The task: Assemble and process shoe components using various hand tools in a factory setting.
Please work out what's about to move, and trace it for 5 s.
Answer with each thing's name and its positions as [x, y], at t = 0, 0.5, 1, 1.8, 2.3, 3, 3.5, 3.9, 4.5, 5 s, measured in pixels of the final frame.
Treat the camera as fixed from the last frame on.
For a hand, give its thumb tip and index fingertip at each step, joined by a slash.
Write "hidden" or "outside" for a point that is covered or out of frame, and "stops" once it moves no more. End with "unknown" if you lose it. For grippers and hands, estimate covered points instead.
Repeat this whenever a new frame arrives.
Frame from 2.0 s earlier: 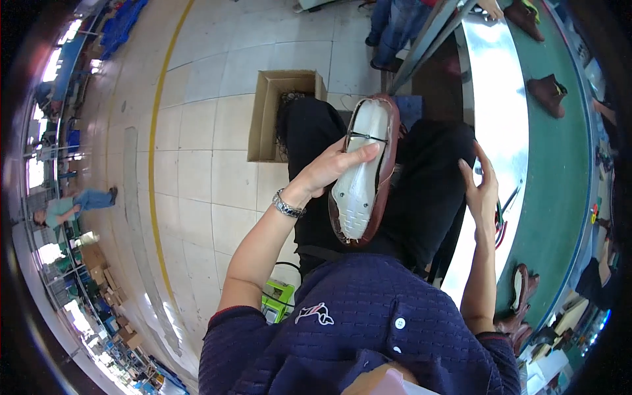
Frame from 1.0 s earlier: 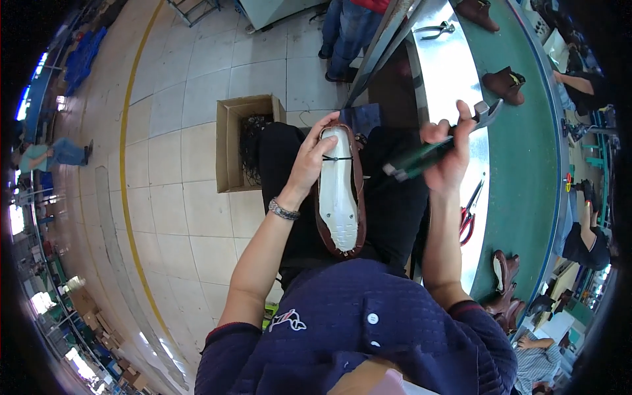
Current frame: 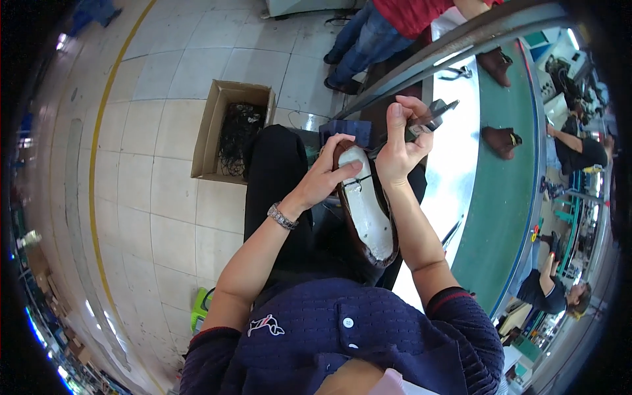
brown leather ankle boot on a last: [366, 204] [361, 201] [358, 205] [350, 208] [351, 208] [352, 214] stops
green-handled lasting pliers: [420, 123] [412, 128] [378, 102] [393, 92] [343, 112] [417, 162] [388, 196] [382, 194] [396, 200] [381, 162]
left hand: [359, 165]/[353, 137] [352, 166]/[350, 138] [348, 165]/[344, 139] [353, 162]/[339, 132] [353, 165]/[347, 140] [351, 165]/[348, 144] [339, 163]/[339, 153] [336, 166]/[341, 154] [331, 175]/[348, 161] [326, 171]/[345, 160]
right hand: [397, 105]/[402, 99] [366, 119]/[374, 111] [331, 124]/[338, 111] [358, 96]/[357, 89] [315, 138]/[309, 124] [398, 187]/[393, 149] [373, 197]/[370, 197] [369, 203]/[376, 198] [387, 210]/[382, 195] [386, 185]/[380, 127]

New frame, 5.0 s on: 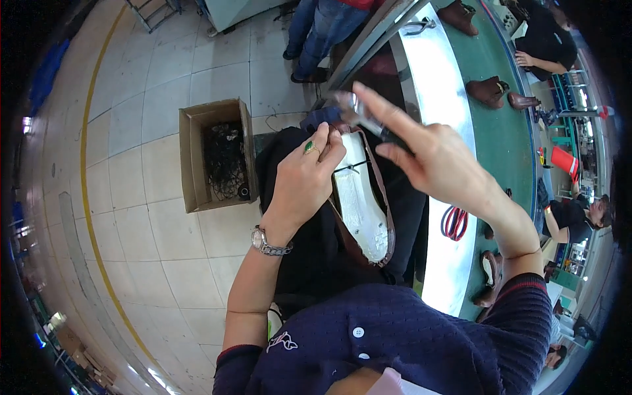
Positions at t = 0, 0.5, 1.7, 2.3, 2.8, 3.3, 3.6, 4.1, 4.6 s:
brown leather ankle boot on a last: [361, 197] [366, 200] [354, 206] [347, 201] [366, 192] [359, 230] [364, 232] [365, 248] [361, 237]
green-handled lasting pliers: [380, 128] [391, 126] [368, 140] [378, 142] [422, 193] [405, 239] [409, 266] [402, 271] [396, 262]
left hand: [322, 158]/[340, 140] [330, 159]/[343, 141] [324, 151]/[312, 131] [354, 211]/[323, 177] [365, 258]/[333, 174] [374, 204]/[365, 194] [380, 207]/[368, 200] [378, 220]/[365, 219] [373, 204]/[363, 210]
right hand: [393, 153]/[368, 90] [384, 148]/[376, 98] [378, 162]/[333, 127] [360, 157]/[325, 122] [385, 249]/[398, 190] [407, 249]/[396, 224] [403, 280]/[396, 272] [391, 277]/[412, 285] [381, 274]/[400, 282]

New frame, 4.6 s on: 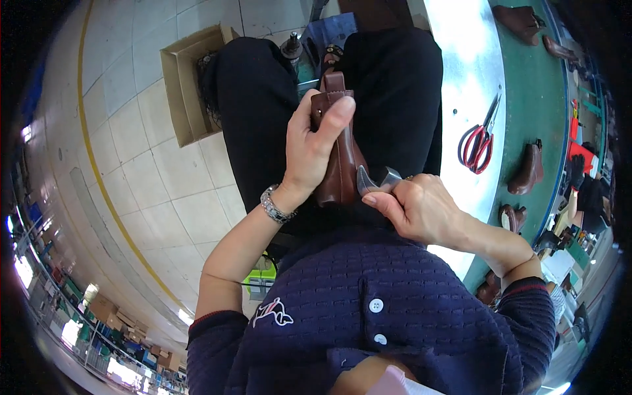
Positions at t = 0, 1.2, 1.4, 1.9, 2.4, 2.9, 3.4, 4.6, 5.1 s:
brown leather ankle boot on a last: [340, 148] [344, 133] [340, 137] [394, 162] [490, 38] outside stops
brown leather ankle boot on a last: [518, 23] [518, 23] [518, 23] [518, 23] [518, 23] [518, 23] [522, 40] [335, 59] [356, 73]
green-handled lasting pliers: [390, 185] [425, 141] [463, 122] [466, 128] stops
left hand: [347, 100]/[341, 112] [332, 88]/[341, 97] [317, 107]/[331, 83] [401, 159]/[385, 82] [461, 73]/[456, 33] [389, 59]/[387, 47] [387, 84]/[383, 64] [364, 130]/[312, 35] [372, 49]/[347, 33]
right hand: [366, 199]/[397, 212] [410, 133]/[421, 163] [463, 118]/[467, 107] [376, 193]/[382, 146] [480, 49]/[479, 48] [444, 2]/outside [522, 32]/[521, 36] [391, 144]/[386, 56] [399, 82]/[387, 61]

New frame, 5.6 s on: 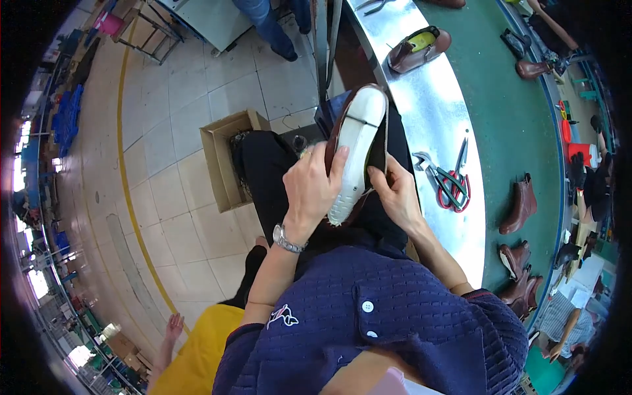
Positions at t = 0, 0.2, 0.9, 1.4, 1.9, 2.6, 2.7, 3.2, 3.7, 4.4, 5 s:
brown leather ankle boot on a last: [357, 153] [355, 156] [356, 182] [362, 197] [336, 182] [327, 195] [325, 196] [317, 198] [316, 201] [318, 200] [316, 185]
green-handled lasting pliers: [437, 177] [437, 177] [437, 177] [437, 177] [437, 177] [432, 169] [429, 176] [359, 228] [352, 212] [357, 225] [353, 211]
thin black band: [361, 121] [358, 138] hidden hidden hidden hidden hidden hidden hidden hidden hidden
left hand: [347, 151]/[326, 152] [326, 169]/[322, 156] [360, 191]/[351, 160] [366, 202]/[354, 172] [330, 192]/[315, 146] [344, 234]/[330, 173] [344, 247]/[332, 178] [336, 238]/[309, 193] [333, 236]/[302, 197] [340, 237]/[302, 194] [335, 224]/[298, 179]
right hand: [372, 169]/[370, 149] [377, 179]/[382, 142] [372, 199]/[370, 186] [376, 215]/[381, 200] [331, 207]/[360, 195] [437, 169]/[438, 158] [425, 169]/[422, 170] [345, 212]/[363, 240] [328, 217]/[368, 233] [336, 218]/[370, 241] [336, 205]/[359, 225]

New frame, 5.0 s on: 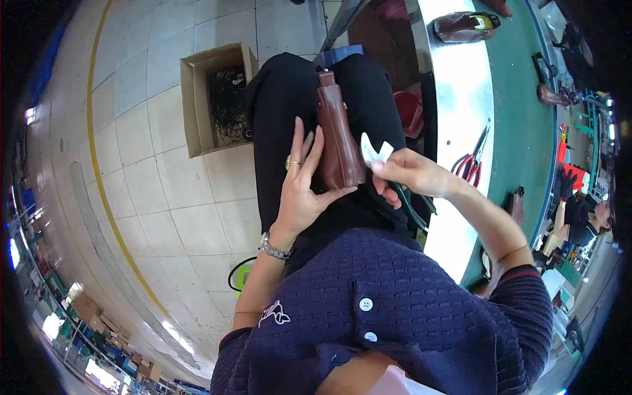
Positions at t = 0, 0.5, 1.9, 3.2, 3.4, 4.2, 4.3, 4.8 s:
brown leather ankle boot on a last: [338, 136] [340, 125] [317, 116] [341, 130] [342, 129] [338, 130] stops
green-handled lasting pliers: [395, 178] [434, 194] [433, 143] [391, 76] [382, 86] [370, 47] [373, 13] [355, 50]
thin black band: hidden [326, 151] [316, 62] [334, 93] [334, 94] [327, 98] [330, 97] [325, 99]
left hand: [351, 188]/[318, 125] [322, 128]/[315, 98] [316, 23]/[309, 29] [324, 57]/[333, 48] [326, 57]/[334, 50] [321, 63]/[323, 52] [324, 63]/[325, 50] [317, 67]/[319, 51]
right hand: [374, 166]/[388, 195] [424, 170]/[409, 193] [430, 145]/[416, 114] [378, 81]/[364, 58] [367, 93]/[356, 60] [387, 87]/[362, 24] [369, 72]/[360, 8] [370, 83]/[352, 23]

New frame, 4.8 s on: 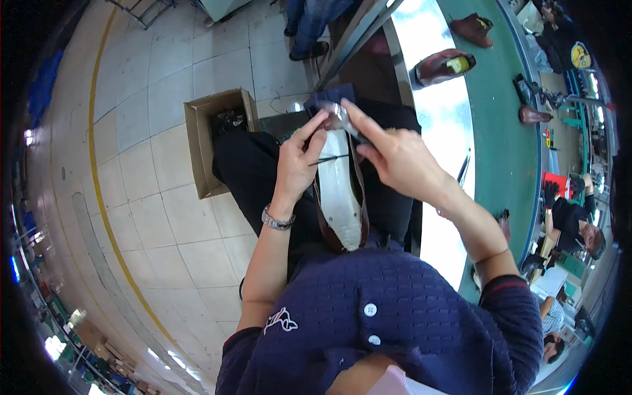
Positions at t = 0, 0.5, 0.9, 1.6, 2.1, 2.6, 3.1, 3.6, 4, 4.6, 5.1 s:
brown leather ankle boot on a last: [341, 186] [342, 186] [339, 189] [322, 187] [335, 187] [337, 184] [337, 186] [338, 186] [338, 186] [375, 113] [369, 128]
green-handled lasting pliers: [355, 128] [368, 119] [346, 136] [437, 151] [437, 151] [437, 151] [437, 151] [437, 151] [441, 147] [457, 166] [442, 143]
red-handled scissors: [460, 178] [460, 178] [460, 178] [457, 189] [443, 215] [381, 220] [451, 197] [454, 197] [462, 200] stops
thin black band: [330, 159] [331, 157] [328, 156] [301, 159] [327, 158] [334, 156] [327, 155] [196, 123] hidden hidden hidden
left hand: [323, 132]/[323, 115] [326, 131]/[323, 113] [310, 149]/[310, 124] [306, 124]/[309, 112] [313, 167]/[303, 133] [325, 163]/[323, 159] [326, 159]/[326, 154] [195, 122]/[190, 111] [252, 140]/[225, 115] [393, 94]/[383, 85] [385, 153]/[383, 98]
right hand: [367, 148]/[352, 98] [367, 147]/[374, 93] [353, 153]/[335, 106] [435, 179]/[447, 170] [440, 232]/[428, 212] [377, 222]/[365, 240] [435, 195]/[439, 196] [449, 182]/[459, 174] [430, 152]/[446, 145] [441, 160]/[436, 149] [417, 146]/[406, 117]

